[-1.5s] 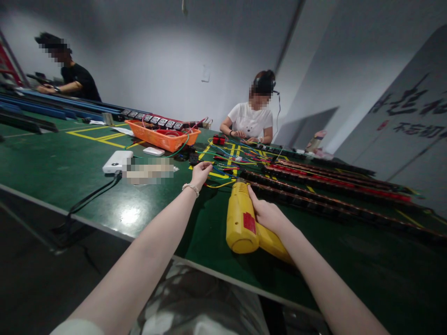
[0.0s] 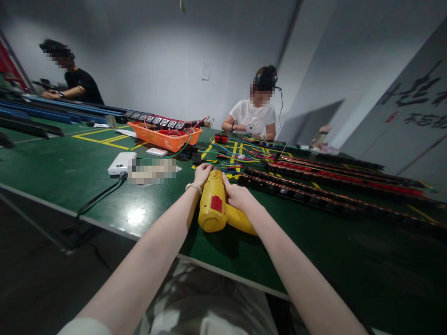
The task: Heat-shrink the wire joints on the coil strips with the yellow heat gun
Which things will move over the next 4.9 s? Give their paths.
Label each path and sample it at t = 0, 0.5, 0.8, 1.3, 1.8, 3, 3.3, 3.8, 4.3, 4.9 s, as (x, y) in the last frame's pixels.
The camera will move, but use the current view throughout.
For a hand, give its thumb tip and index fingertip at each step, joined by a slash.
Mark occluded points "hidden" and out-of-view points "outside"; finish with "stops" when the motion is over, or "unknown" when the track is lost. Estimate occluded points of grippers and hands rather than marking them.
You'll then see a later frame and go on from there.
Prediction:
yellow heat gun: (217, 205) (216, 203) (216, 203) (217, 203) (218, 203) (241, 208) (241, 208) (230, 206) (222, 204) (249, 211)
right hand: (228, 197)/(223, 171) (230, 198)/(226, 171) (230, 197)/(225, 171) (230, 198)/(224, 172) (231, 198)/(225, 171) (252, 202)/(249, 176) (251, 202)/(248, 176) (241, 200)/(236, 174) (235, 199)/(229, 172) (261, 205)/(256, 178)

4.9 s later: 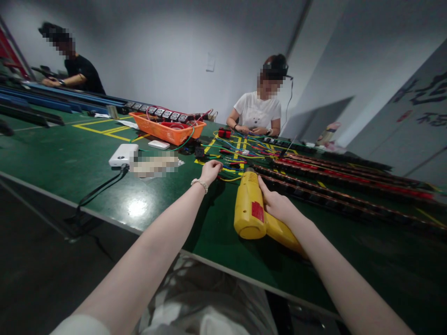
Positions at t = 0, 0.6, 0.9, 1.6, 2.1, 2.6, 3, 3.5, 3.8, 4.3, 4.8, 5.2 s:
yellow heat gun: (253, 208) (260, 210) (259, 210) (259, 209) (240, 203) (230, 202) (249, 206) (261, 209) (257, 208) (239, 202) (228, 200) (236, 203)
right hand: (265, 202)/(261, 175) (270, 203)/(268, 177) (271, 202)/(268, 177) (269, 201)/(264, 176) (251, 197)/(243, 171) (244, 194)/(236, 168) (261, 200)/(255, 174) (271, 202)/(268, 176) (268, 200)/(263, 175) (251, 195)/(243, 170) (241, 194)/(232, 169) (249, 197)/(241, 171)

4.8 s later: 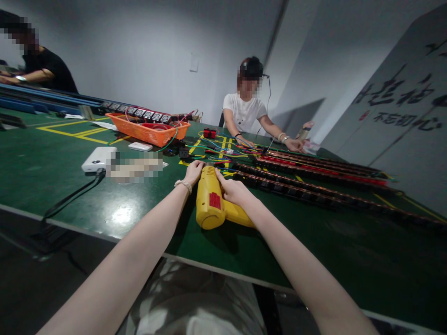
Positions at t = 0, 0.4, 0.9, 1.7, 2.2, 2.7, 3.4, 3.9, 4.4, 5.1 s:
yellow heat gun: (212, 199) (220, 202) (245, 205) (247, 205) (238, 208) (219, 203) (211, 200) (209, 200) (211, 199) (241, 207)
right hand: (225, 192)/(215, 168) (233, 194)/(224, 169) (257, 199)/(252, 174) (257, 199)/(255, 174) (247, 200)/(244, 174) (230, 196)/(226, 169) (223, 194)/(219, 167) (221, 194)/(215, 169) (224, 194)/(218, 169) (251, 201)/(248, 176)

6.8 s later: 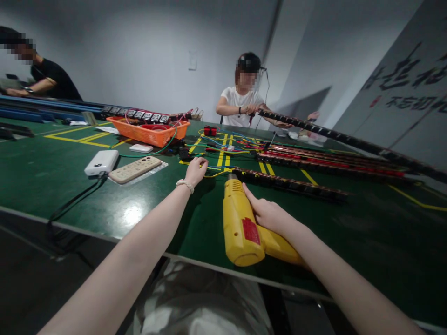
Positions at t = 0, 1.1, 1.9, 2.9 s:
yellow heat gun: (244, 226) (269, 195) (233, 212) (209, 209)
small black module with wires: (185, 155) (184, 153) (185, 168) (183, 168)
left hand: (207, 163)/(209, 164) (190, 159)/(187, 150) (187, 169)/(192, 164) (190, 164)/(191, 163)
right hand: (253, 212)/(245, 183) (269, 191)/(273, 172) (237, 200)/(229, 175) (216, 199)/(206, 176)

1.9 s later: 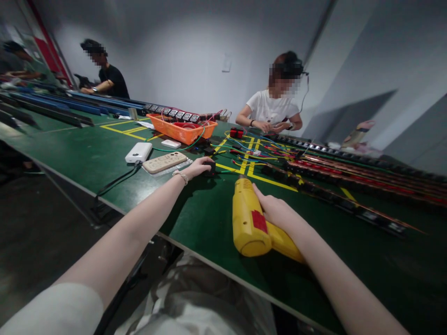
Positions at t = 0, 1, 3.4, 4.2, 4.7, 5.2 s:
yellow heat gun: (253, 221) (228, 213) (239, 192) (237, 198) (239, 194) (244, 190)
right hand: (258, 209)/(253, 181) (237, 203)/(230, 178) (235, 208)/(242, 174) (235, 220)/(240, 180) (235, 214)/(242, 178) (239, 205)/(250, 174)

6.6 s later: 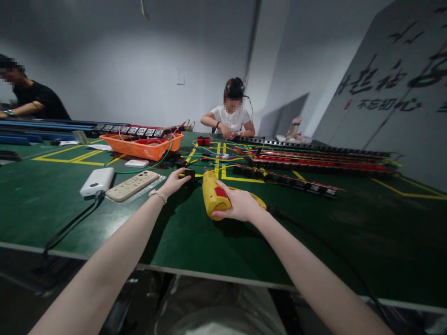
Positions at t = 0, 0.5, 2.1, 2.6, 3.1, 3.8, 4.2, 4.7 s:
yellow heat gun: (217, 195) (213, 203) (216, 199) (213, 204) stops
right hand: (214, 215)/(218, 179) (212, 227)/(213, 185) (214, 221)/(217, 182) (213, 230)/(213, 186) (215, 229)/(213, 186) (213, 233)/(211, 188) (215, 238)/(211, 190) (214, 230)/(212, 187)

